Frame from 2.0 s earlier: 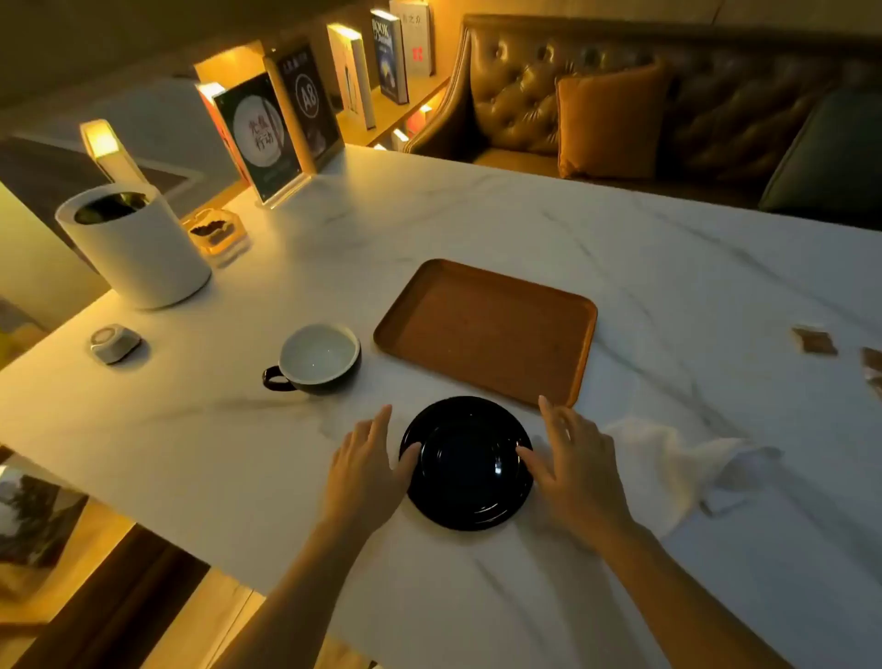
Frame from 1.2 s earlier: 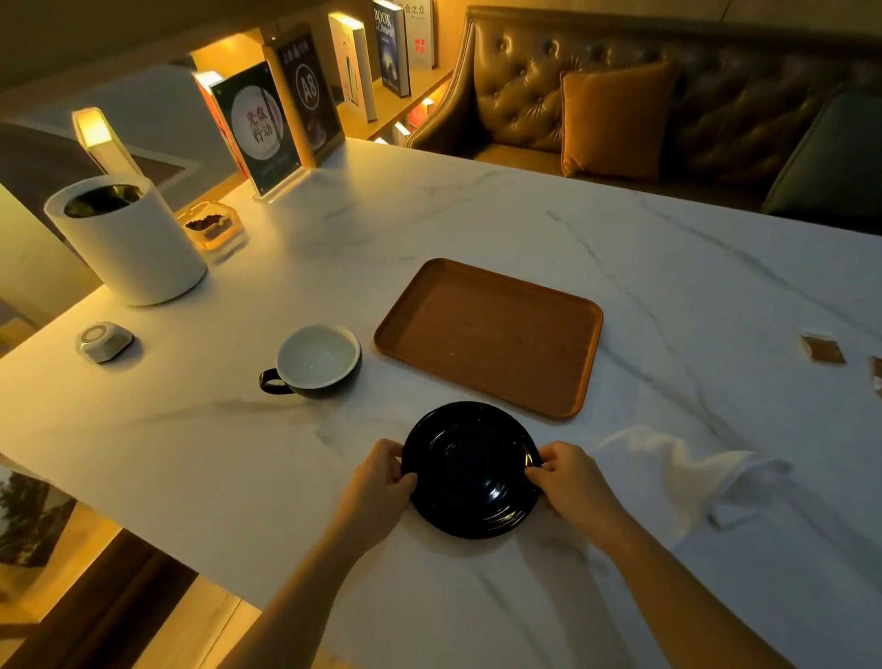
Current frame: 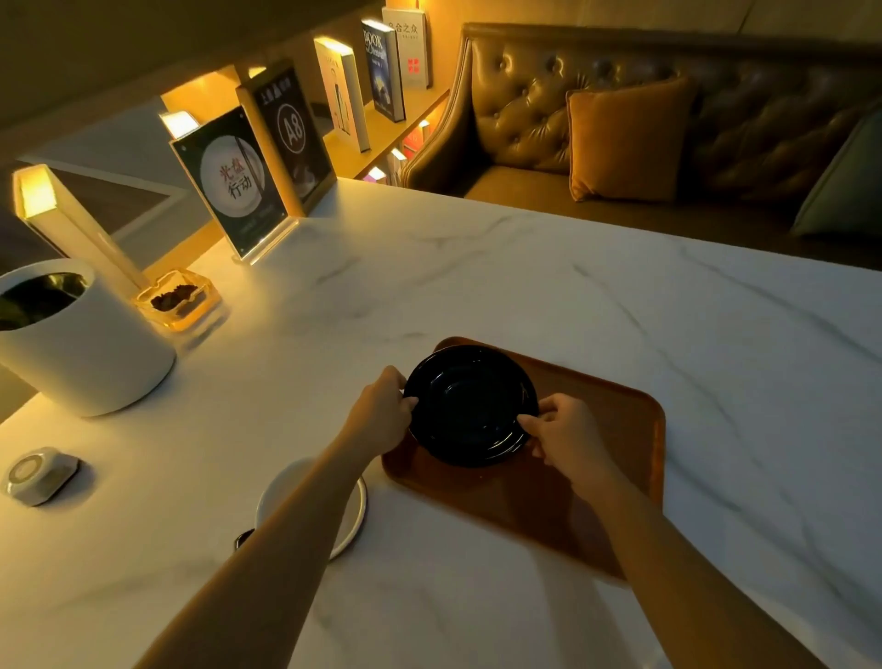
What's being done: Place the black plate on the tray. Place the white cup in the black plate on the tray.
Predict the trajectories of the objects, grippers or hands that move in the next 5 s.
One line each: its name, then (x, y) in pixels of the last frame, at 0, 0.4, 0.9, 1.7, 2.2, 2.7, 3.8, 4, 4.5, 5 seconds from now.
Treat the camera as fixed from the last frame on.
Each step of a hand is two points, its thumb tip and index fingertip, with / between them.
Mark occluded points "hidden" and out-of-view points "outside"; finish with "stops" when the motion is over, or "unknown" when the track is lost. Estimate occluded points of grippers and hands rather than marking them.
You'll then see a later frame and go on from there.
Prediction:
black plate: (470, 404) (463, 404) (462, 404) (460, 429) stops
cup, white inside and black outside: (314, 509) (314, 509) (314, 509) (309, 513) (310, 519) (373, 491) (445, 442) (451, 391) (458, 379) (458, 383)
left hand: (411, 392)/(404, 391) (411, 394)/(402, 392) (405, 390)/(396, 382) (282, 491)/(275, 461) (285, 517)/(294, 499) (301, 509)/(322, 478) (386, 431)/(420, 427) (375, 348)/(425, 366) (401, 327)/(434, 363) (413, 342)/(439, 369)
right hand: (521, 414)/(523, 413) (509, 414)/(514, 413) (514, 405)/(530, 402) (309, 546)/(345, 464) (313, 547)/(342, 463) (414, 555)/(394, 415) (447, 515)/(470, 404) (451, 461)/(481, 357) (457, 433)/(485, 355) (455, 435)/(484, 362)

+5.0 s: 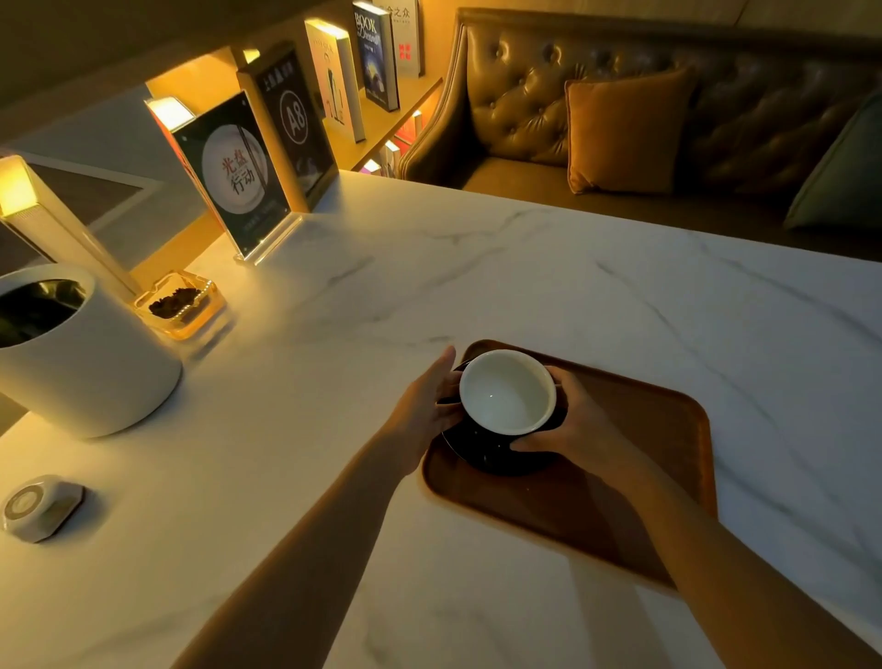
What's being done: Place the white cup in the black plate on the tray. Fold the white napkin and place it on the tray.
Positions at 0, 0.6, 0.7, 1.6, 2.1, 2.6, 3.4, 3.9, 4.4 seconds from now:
cup, white inside and black outside: (507, 393) (508, 394) (508, 393) (523, 409) stops
left hand: (457, 351)/(480, 377) (472, 362)/(471, 370) (469, 362)/(462, 367) (869, 663)/(812, 582) outside outside outside outside outside
right hand: (505, 448)/(527, 369) (509, 445)/(530, 365) (514, 439)/(545, 359) outside outside outside outside outside outside

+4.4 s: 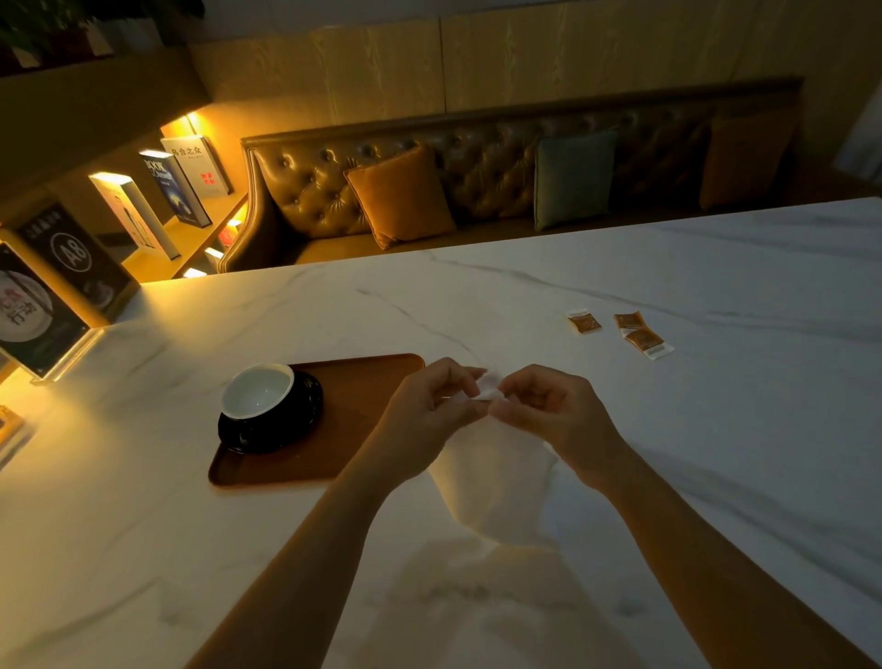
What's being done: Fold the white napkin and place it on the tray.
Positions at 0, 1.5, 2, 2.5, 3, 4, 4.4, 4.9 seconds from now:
white napkin: (495, 466) (502, 420) (514, 574) (494, 450) (499, 474) (498, 486) (503, 487) (495, 482)
left hand: (488, 400)/(482, 398) (465, 384)/(451, 345) (464, 463)/(459, 463) (459, 374)/(457, 371) (463, 450)/(469, 444) (467, 529)/(464, 528) (477, 484)/(471, 464) (495, 496)/(480, 456)
right hand: (493, 404)/(489, 401) (563, 366)/(560, 367) (533, 446)/(539, 451) (523, 367)/(526, 365) (536, 448)/(531, 433) (546, 515)/(550, 508) (536, 483)/(538, 466) (499, 475)/(514, 476)

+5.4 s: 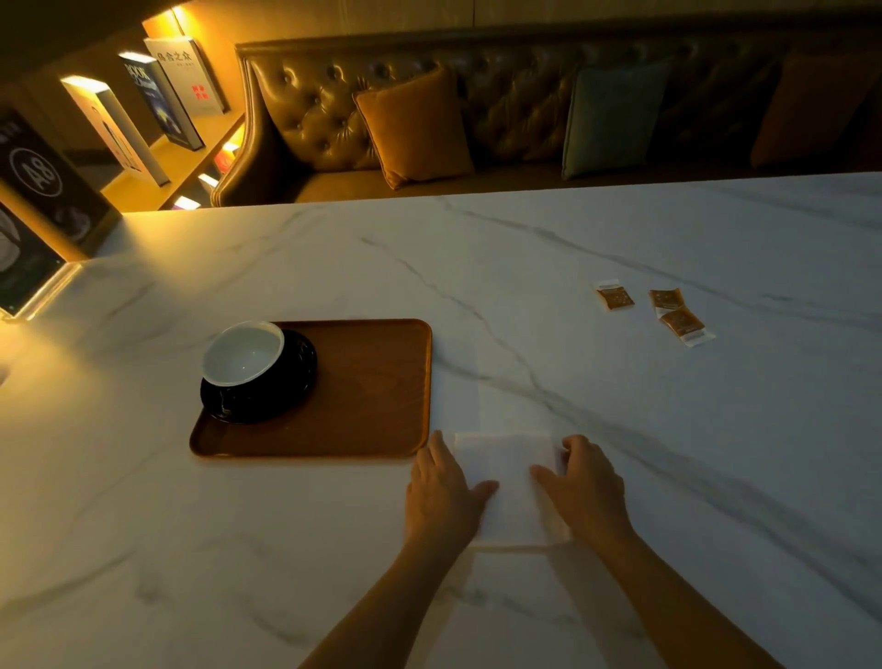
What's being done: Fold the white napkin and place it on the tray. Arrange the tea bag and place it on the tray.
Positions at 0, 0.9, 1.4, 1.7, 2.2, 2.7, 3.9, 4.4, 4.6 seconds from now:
white napkin: (510, 490) (476, 457) (395, 358) (393, 361) (393, 357) (396, 362) (380, 359) stops
brown tea bag: (615, 295) (615, 295) (615, 295) (615, 295) (615, 295) (615, 295) (615, 295) (617, 301) (611, 320)
brown tea bag: (684, 324) (684, 324) (684, 324) (684, 324) (684, 324) (684, 324) hidden (665, 319) (651, 336)
brown tea bag: (667, 301) (667, 301) (667, 301) (667, 301) (667, 301) (667, 301) (667, 301) (661, 300) (646, 315)
left hand: (492, 476)/(434, 430) (442, 442)/(434, 454) (355, 343)/(348, 331) (354, 344)/(357, 328) (389, 360)/(372, 327) (387, 364)/(371, 334) (634, 298)/(629, 268) (623, 331)/(617, 296) (615, 353)/(614, 316)
right hand: (535, 462)/(561, 445) (506, 448)/(511, 443) (416, 347)/(427, 343) (410, 346)/(424, 343) (388, 359)/(407, 324) (394, 364)/(411, 332) (656, 305)/(672, 290) (650, 330)/(666, 310) (635, 351)/(649, 328)

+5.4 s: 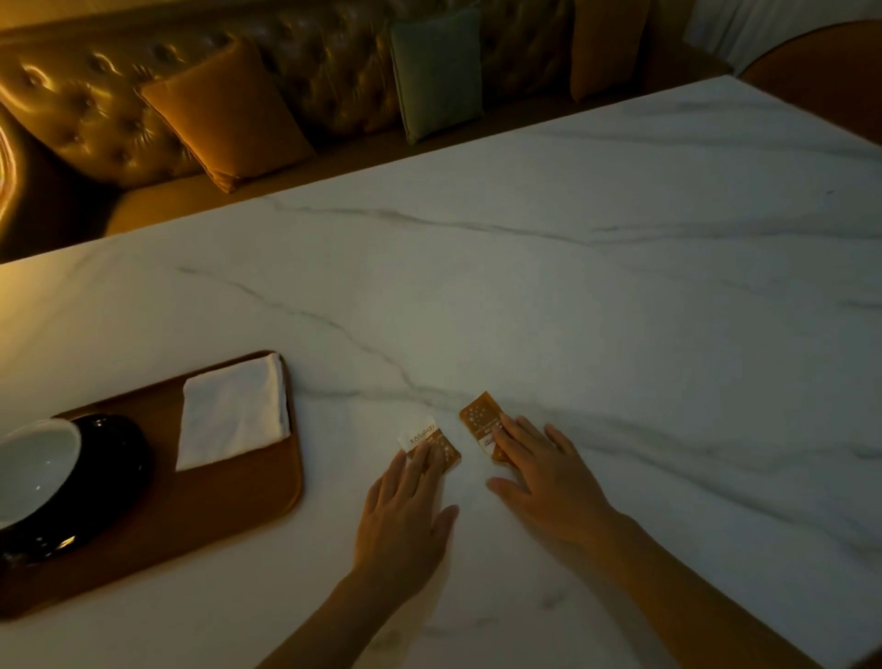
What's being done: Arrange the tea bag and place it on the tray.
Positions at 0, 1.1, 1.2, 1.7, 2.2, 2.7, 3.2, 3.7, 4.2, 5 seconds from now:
brown tea bag: (433, 446) (431, 467) (432, 461) (434, 480) (430, 488) (434, 484) (426, 491) (410, 509) (400, 520) (399, 515)
brown tea bag: (499, 452) (539, 473) (539, 473) (524, 484) (510, 510) (481, 461) (438, 489) (416, 511) (405, 518) (408, 506)
brown tea bag: (482, 417) (484, 434) (484, 434) (484, 434) (484, 434) (484, 434) (484, 434) (479, 432) (485, 437) (471, 467)
left hand: (457, 497)/(433, 436) (410, 445)/(419, 456) (414, 441)/(424, 449) (419, 452)/(430, 457) (417, 459)/(429, 467) (405, 471)/(414, 469) (406, 469)/(412, 465) (388, 469)/(405, 472) (383, 479)/(398, 487) (382, 474)/(395, 481)
right hand: (488, 472)/(492, 418) (437, 455)/(444, 453) (451, 449)/(462, 436) (521, 468)/(542, 454) (489, 504)/(517, 456) (478, 451)/(477, 446) (437, 470)/(440, 458) (479, 445)/(491, 445) (479, 450)/(482, 431) (460, 436)/(469, 436)

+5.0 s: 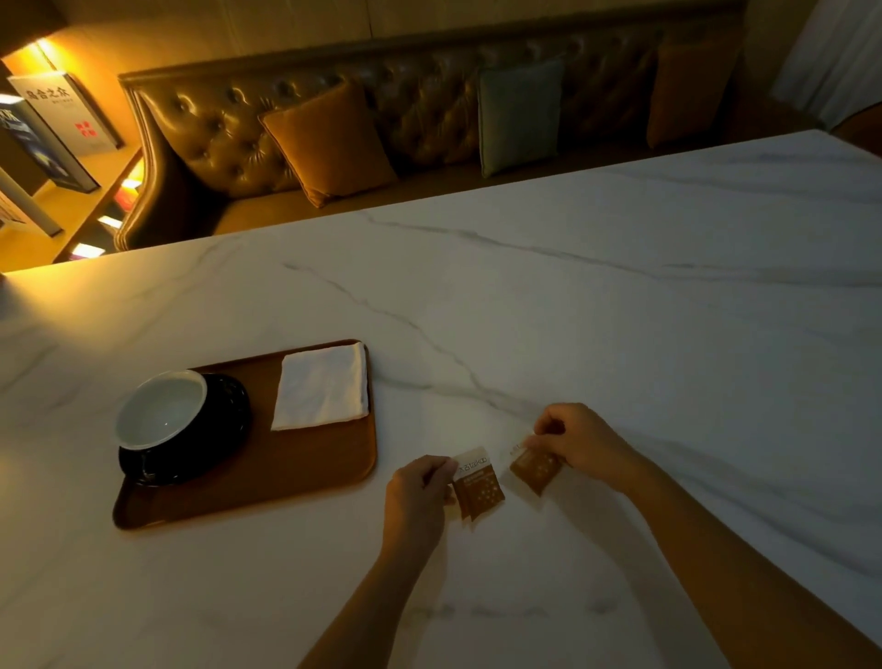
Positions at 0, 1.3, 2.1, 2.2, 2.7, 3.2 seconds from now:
brown tea bag: (463, 499) (467, 491) (330, 463) stops
brown tea bag: (478, 487) (474, 489) (329, 460) stops
brown tea bag: (536, 465) (478, 485) (332, 457) stops
left hand: (451, 459)/(461, 469) (457, 455)/(464, 462) (316, 452)/(316, 448) (308, 448)/(308, 445) (309, 449)/(315, 450) (287, 419)/(296, 427)
right hand: (525, 437)/(534, 438) (484, 453)/(481, 456) (340, 429)/(340, 428) (331, 429)/(333, 426) (330, 431)/(334, 429) (325, 399)/(335, 393)

